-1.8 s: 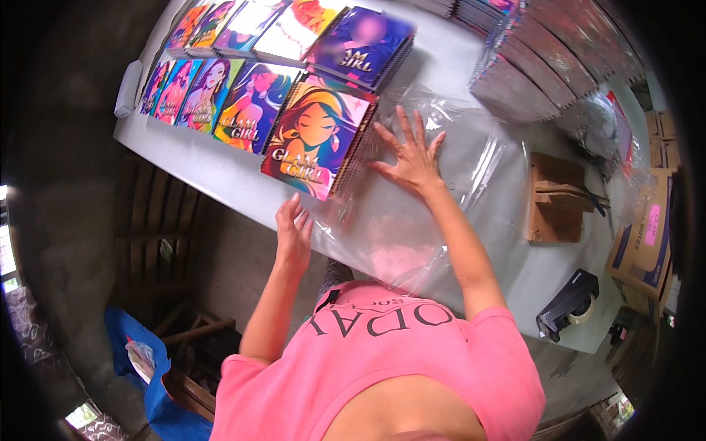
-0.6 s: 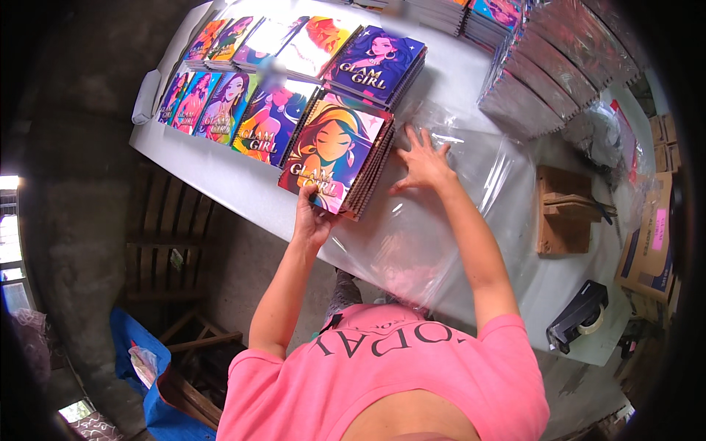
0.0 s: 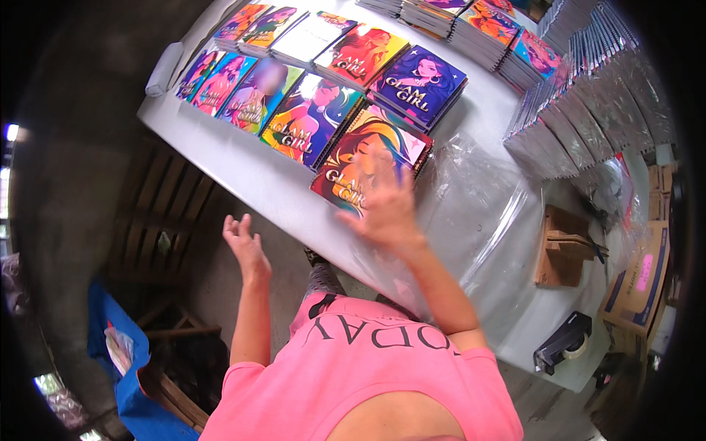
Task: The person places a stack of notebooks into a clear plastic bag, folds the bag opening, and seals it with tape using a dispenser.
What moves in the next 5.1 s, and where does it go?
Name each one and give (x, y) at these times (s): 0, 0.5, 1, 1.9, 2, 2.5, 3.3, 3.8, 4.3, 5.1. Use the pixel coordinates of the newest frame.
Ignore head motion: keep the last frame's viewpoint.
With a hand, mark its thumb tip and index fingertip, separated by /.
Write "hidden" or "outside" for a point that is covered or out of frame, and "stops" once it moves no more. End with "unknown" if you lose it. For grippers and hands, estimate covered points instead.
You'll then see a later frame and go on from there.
stack of spiral notebooks: hidden hidden hidden (199, 137) (195, 139) (205, 156) (187, 154) (179, 132) (191, 107) (220, 100)
notebook with orange headband girl cover: (370, 160) (274, 140) (224, 144) hidden hidden hidden hidden hidden hidden hidden
notebook with navy and orange girl cover: (310, 118) (300, 109) (287, 98) (206, 141) (201, 142) hidden hidden hidden hidden hidden
notebook with lime and purple girl cover: (259, 95) (259, 95) (259, 95) (278, 92) (273, 93) (203, 153) hidden hidden hidden hidden
notebook with pink and cyan girl cover: (222, 83) (222, 83) (222, 83) (222, 83) (222, 83) (223, 80) (183, 153) hidden hidden hidden
notebook with teal-dressed girl cover: (199, 74) (199, 74) (199, 74) (199, 74) (199, 74) (199, 74) (214, 75) (174, 128) (191, 107) hidden
notebook with orange and pink girl cover: (240, 22) (240, 22) (240, 22) (240, 22) (240, 22) (240, 22) (240, 22) (240, 22) (199, 31) hidden
notebook with cream sunglasses girl cover: (272, 26) (272, 26) (272, 26) (272, 26) (272, 26) (272, 26) (272, 26) (272, 26) (272, 26) (198, 85)
left hand: (245, 216)/(231, 216) (225, 124)/(261, 120) (186, 130)/(211, 124) (182, 138)/(195, 131) (175, 141)/(191, 133) (183, 177)/(197, 161) (166, 177)/(182, 160) (165, 154)/(178, 135) (168, 123)/(185, 106) (194, 112)/(214, 105)
right hand: (348, 198)/(362, 158) (231, 199)/(235, 176) (287, 135)/(295, 123) (273, 124)/(272, 108) (268, 122)/(271, 108) (216, 96)/(221, 72) (204, 103)/(204, 75) (165, 144)/(162, 139) (215, 26)/(214, 24) (185, 101)/(183, 93)

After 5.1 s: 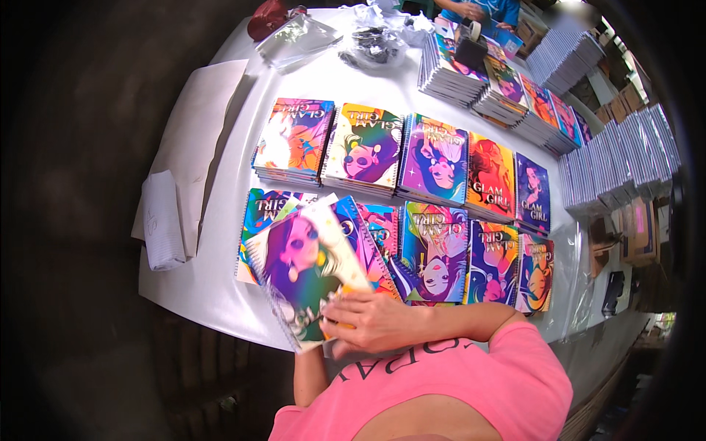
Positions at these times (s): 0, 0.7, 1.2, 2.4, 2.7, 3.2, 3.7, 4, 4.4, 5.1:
stack of spiral notebooks: (320, 270) (309, 286) (373, 274) (448, 308) (466, 314) (490, 324) (587, 336) (613, 335) (592, 284) (585, 278)
notebook with cream sunglasses girl cover: (309, 272) (299, 285) (309, 305) hidden hidden hidden hidden hidden hidden hidden
notebook with violet and blue girl cover: (435, 159) (387, 217) (406, 274) (490, 321) hidden hidden hidden hidden hidden hidden
notebook with red and yellow girl cover: (491, 174) (491, 174) (491, 174) (413, 301) (448, 306) hidden hidden hidden hidden hidden
notebook with dark purple girl cover: (533, 193) (533, 193) (533, 193) (533, 191) (530, 193) (485, 324) (580, 330) (606, 334) hidden hidden
left hand: (289, 300)/(310, 278) (269, 301)/(294, 271) (315, 310)/(343, 282) (415, 328)/(435, 291) (418, 351)/(436, 309) (448, 332)/(471, 307) (567, 289)/(578, 282) (615, 291)/(629, 273) (588, 304)/(577, 268) (573, 290)/(569, 266)
right hand: (344, 319)/(328, 308) (385, 269)/(368, 247) (410, 372)/(400, 348) (530, 218)/(537, 191) (542, 207)/(540, 197) (559, 284)/(570, 270) (585, 366)/(596, 378) (613, 342)/(620, 345) (593, 303)/(599, 276) (591, 290)/(602, 258)

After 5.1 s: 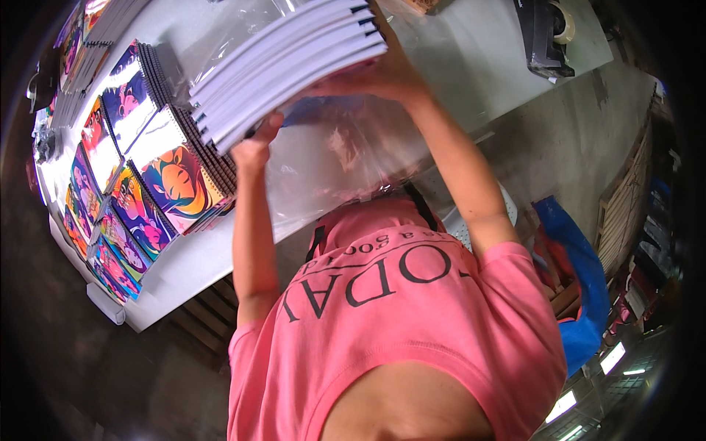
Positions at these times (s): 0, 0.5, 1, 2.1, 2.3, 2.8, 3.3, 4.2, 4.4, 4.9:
stack of spiral notebooks: (289, 72) (277, 63) (321, 103) (315, 51) (315, 51) (315, 52) (313, 50) (304, 60) (298, 61) (295, 66)
clear plastic bag: (336, 138) (336, 138) (336, 138) (336, 138) (336, 138) (318, 87) (321, 89) (301, 91) (299, 93) (307, 91)
left hand: (278, 117)/(240, 86) (285, 100)/(255, 81) (278, 99)/(260, 80) (236, 103)/(242, 98) (245, 89)/(226, 90) (255, 107)/(209, 95) (270, 81)/(232, 57) (231, 154)/(177, 106) (232, 155)/(182, 100) (308, 98)/(248, 36)
right hand: (311, 89)/outside (312, 86)/(325, 12) (346, 70)/(339, 37) (323, 45)/(333, 47) (324, 45)/(333, 49) (323, 49)/(333, 49) (321, 47)/(333, 50) (310, 56)/(323, 55) (303, 59)/(316, 59) (301, 63)/(317, 60)

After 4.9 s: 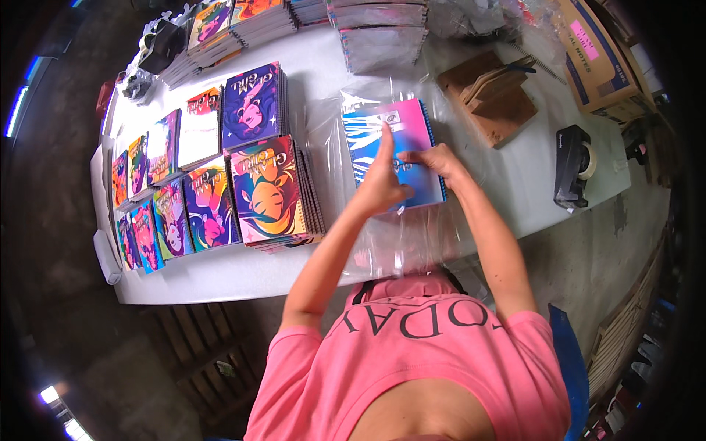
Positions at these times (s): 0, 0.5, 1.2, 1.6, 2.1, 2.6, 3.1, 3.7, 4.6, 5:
clear plastic bag: (392, 179) (394, 178) (394, 176) (396, 175) (398, 174) (404, 180) (410, 175) (400, 175) (406, 170) (405, 170)
left hand: (399, 185)/(378, 121) (405, 179)/(371, 115) (414, 180)/(380, 120) (371, 117)/(360, 105) (401, 197)/(401, 155) (402, 201)/(396, 150) (405, 198)/(400, 144) (403, 196)/(416, 152) (406, 203)/(415, 157) (409, 204)/(417, 157)
right hand: (401, 157)/(407, 158) (404, 161)/(409, 160) (406, 157)/(437, 133) (415, 159)/(439, 135) (416, 160)/(439, 136) (449, 183)/(452, 173) (457, 177)/(464, 164) (441, 211)/(445, 181) (441, 108)/(415, 93) (438, 64)/(429, 55)

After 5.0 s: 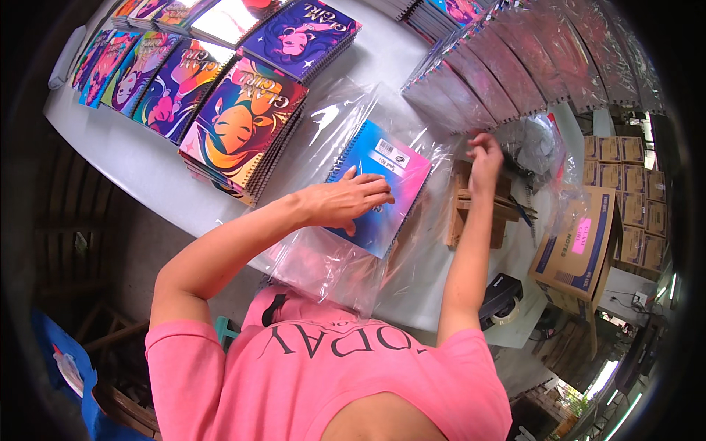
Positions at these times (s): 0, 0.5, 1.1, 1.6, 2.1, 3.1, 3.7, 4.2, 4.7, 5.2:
stack of spiral notebooks: (375, 187) (371, 186) (371, 185) (371, 189) (375, 191) (373, 189) (372, 188) (390, 208) (382, 201) (393, 230)
clear plastic bag: (364, 201) (362, 205) (365, 202) (360, 205) (359, 210) (359, 207) (361, 205) (383, 210) (375, 207) (382, 234)
strip of clear tape: hidden hidden hidden hidden hidden (391, 217) (372, 202) hidden hidden hidden
left hand: (350, 234)/(390, 204) (356, 230)/(370, 158) (372, 230)/(392, 164) (355, 201)/(381, 168) (352, 193)/(382, 160) (354, 197)/(385, 159) (359, 203)/(385, 157) (353, 234)/(331, 120) (352, 222)/(353, 133) (354, 271)/(357, 134)
right hand: (470, 150)/(472, 138) (395, 205)/(394, 195) (371, 205)/(379, 161) (337, 243)/(357, 201) (485, 339)/(489, 343) (400, 220)/(391, 227) (381, 198)/(409, 203) (380, 236)/(450, 219) (444, 313)/(479, 294) (377, 287)/(457, 214)

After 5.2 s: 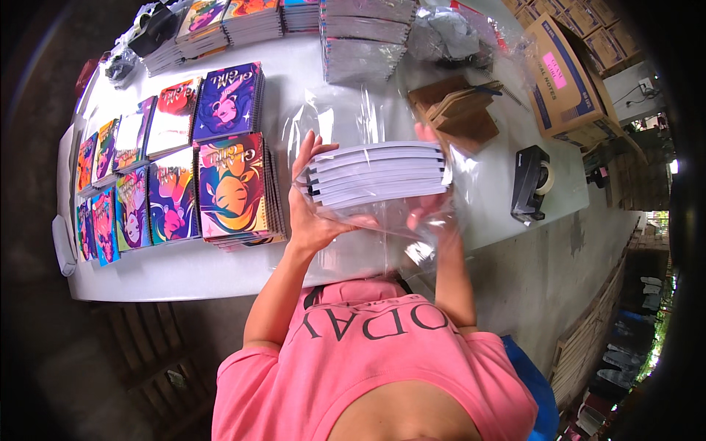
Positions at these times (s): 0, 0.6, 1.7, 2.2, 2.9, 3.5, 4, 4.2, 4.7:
stack of spiral notebooks: (376, 174) (384, 185) (397, 191) (386, 197) (386, 197) (386, 197) (373, 189) (370, 186) (375, 183)
clear plastic bag: (378, 185) (383, 194) (389, 198) (389, 198) (388, 199) (382, 199) (372, 207) (370, 204) (377, 200)
left hand: (378, 226)/(308, 133) (395, 271)/(301, 137) (344, 231)/(271, 137) (307, 176)/(310, 100) (300, 183)/(293, 107) (294, 182)/(268, 106) (330, 223)/(350, 201) (333, 219)/(362, 200) (337, 256)/(370, 189)
right hand: (405, 227)/(427, 132) (401, 253)/(434, 141) (459, 237)/(442, 145) (469, 163)/(473, 118) (465, 166)/(486, 107) (473, 163)/(500, 105) (404, 233)/(422, 192) (411, 225)/(402, 190) (429, 231)/(434, 179)

